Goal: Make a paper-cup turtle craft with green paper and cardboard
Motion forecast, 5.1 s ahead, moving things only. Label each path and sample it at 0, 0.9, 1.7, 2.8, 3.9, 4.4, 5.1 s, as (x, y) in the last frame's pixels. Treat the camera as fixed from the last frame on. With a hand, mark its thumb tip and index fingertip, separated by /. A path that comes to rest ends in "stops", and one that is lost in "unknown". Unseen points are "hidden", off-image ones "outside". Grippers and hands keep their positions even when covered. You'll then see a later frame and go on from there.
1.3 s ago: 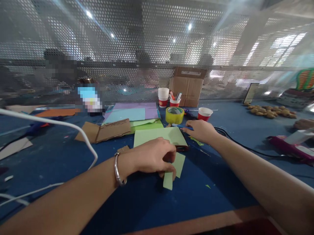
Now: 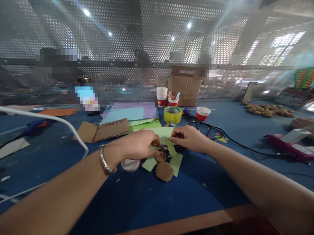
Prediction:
green paper strip with a drawn face: (170, 146) (158, 144) stops
plain light green paper strip: (151, 163) (156, 132) hidden (168, 132) (159, 120) stops
small dark thread snips: (180, 148) (180, 148) (176, 146) (175, 123) (173, 124) stops
left hand: (161, 153)/(158, 148) (162, 133)/(158, 135) (170, 151)/(168, 151) (169, 121)/(167, 126) (161, 117)/(157, 118) stops
right hand: (172, 140)/(173, 142) (188, 131)/(190, 132) (183, 146)/(182, 146) (170, 133)/(167, 121) (173, 121)/(174, 132) (173, 123)/(176, 134) (172, 123)/(176, 136)

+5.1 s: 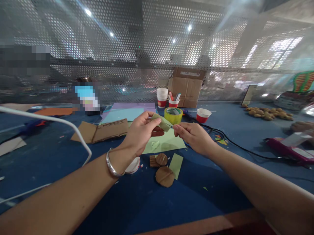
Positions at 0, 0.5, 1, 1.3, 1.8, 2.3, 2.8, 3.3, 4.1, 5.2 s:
plain light green paper strip: (161, 122) (161, 122) (159, 121) (158, 122) (153, 129) (155, 131) (156, 130) (156, 128) (156, 132) (156, 134)
small dark thread snips: (174, 127) (175, 128) (174, 127) (173, 128) (171, 130) (170, 132) stops
left hand: (162, 118)/(160, 119) (164, 119)/(160, 121) (166, 123)/(161, 121) (166, 126)/(160, 123) (163, 129)/(155, 124) (165, 130)/(155, 128) (165, 130)/(156, 127) (164, 131)/(158, 124) (164, 134)/(156, 128) (165, 134)/(155, 129)
right hand: (173, 125)/(177, 138) (175, 124)/(178, 136) (175, 124)/(177, 137) (173, 125)/(176, 139) (170, 128)/(174, 141) (169, 131)/(174, 142) stops

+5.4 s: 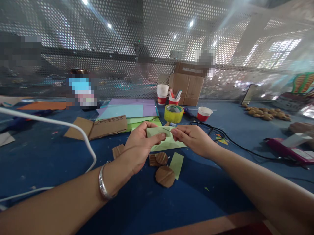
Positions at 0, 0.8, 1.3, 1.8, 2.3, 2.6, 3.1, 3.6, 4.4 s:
plain light green paper strip: (158, 133) (159, 133) (157, 132) (160, 130) (161, 131) (157, 131) (163, 133) (168, 128) (158, 120)
small dark thread snips: (171, 132) (171, 132) (175, 129) (172, 135) (173, 136) (181, 129) (181, 130) (184, 126) (179, 113)
left hand: (168, 133)/(158, 128) (170, 135)/(157, 127) (167, 132)/(159, 127) (164, 126)/(160, 128) (165, 129)/(161, 130) (165, 130)/(161, 126) (168, 134)/(166, 131) (171, 127)/(169, 126) (168, 119)/(165, 121)
right hand: (171, 131)/(177, 142) (170, 131)/(178, 143) (174, 127)/(180, 140) (171, 134)/(180, 144) (172, 135)/(180, 145) (172, 133)/(178, 135) (174, 133)/(174, 134) (176, 133)/(174, 127) (178, 114)/(176, 124)

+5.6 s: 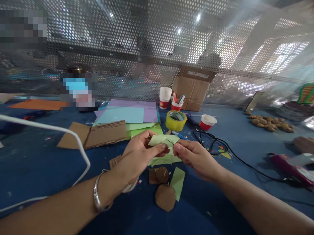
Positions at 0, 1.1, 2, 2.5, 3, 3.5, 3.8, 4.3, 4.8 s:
plain light green paper strip: (161, 141) (162, 144) (161, 144) (168, 151) (169, 154) (170, 154) (170, 154) (169, 155) (172, 160)
small dark thread snips: (174, 144) (175, 142) (176, 143) (176, 144) (175, 145) (176, 145) (176, 145) (179, 143) (188, 143)
left hand: (171, 143)/(162, 140) (173, 146)/(165, 142) (170, 138)/(170, 143) (177, 146)/(179, 146) (178, 150)/(181, 151) (180, 149)/(178, 154) (178, 149)/(178, 155) (180, 152)/(177, 157) (170, 145)/(180, 154)
right hand: (174, 144)/(176, 157) (175, 141)/(179, 155) (179, 142)/(174, 153) (177, 143)/(179, 157) (177, 144)/(182, 159) (177, 145)/(182, 159) (177, 145)/(181, 158) (179, 143)/(183, 154) (177, 148)/(179, 152)

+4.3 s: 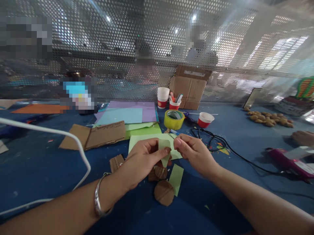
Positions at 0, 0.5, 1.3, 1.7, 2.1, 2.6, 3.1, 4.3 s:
plain light green paper strip: (164, 151) (168, 155) (162, 139) (163, 139) (165, 141) (165, 142) (165, 144) (165, 148)
small dark thread snips: (174, 139) (183, 139) (174, 139) (171, 141) (172, 141) (171, 141) stops
left hand: (175, 148)/(173, 153) (165, 142)/(176, 150) (164, 137)/(158, 139) (160, 138)/(158, 138) (162, 141)/(160, 142) (165, 141)/(162, 144) (169, 142)/(170, 143) (172, 146)/(172, 148)
right hand: (174, 139)/(179, 150) (172, 145)/(175, 148) (174, 139)/(173, 148) (172, 141)/(173, 153) (171, 140)/(176, 153) (171, 141)/(178, 154) (170, 144)/(177, 156) (171, 144)/(181, 157)

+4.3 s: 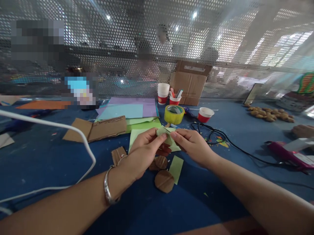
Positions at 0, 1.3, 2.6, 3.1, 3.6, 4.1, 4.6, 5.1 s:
small dark thread snips: (170, 133) (170, 135) (180, 132) (180, 132) (180, 131) (174, 132) stops
left hand: (171, 133)/(171, 136) (169, 135)/(169, 140) (165, 142)/(172, 131) (177, 147)/(171, 135) (176, 141)/(173, 136) (172, 134)/(167, 138) stops
right hand: (170, 133)/(180, 145) (170, 135)/(179, 148) (171, 139)/(176, 143) (172, 140)/(178, 145) (175, 132)/(181, 143) (174, 130)/(177, 145) (173, 132)/(177, 144) (173, 129)/(178, 142)

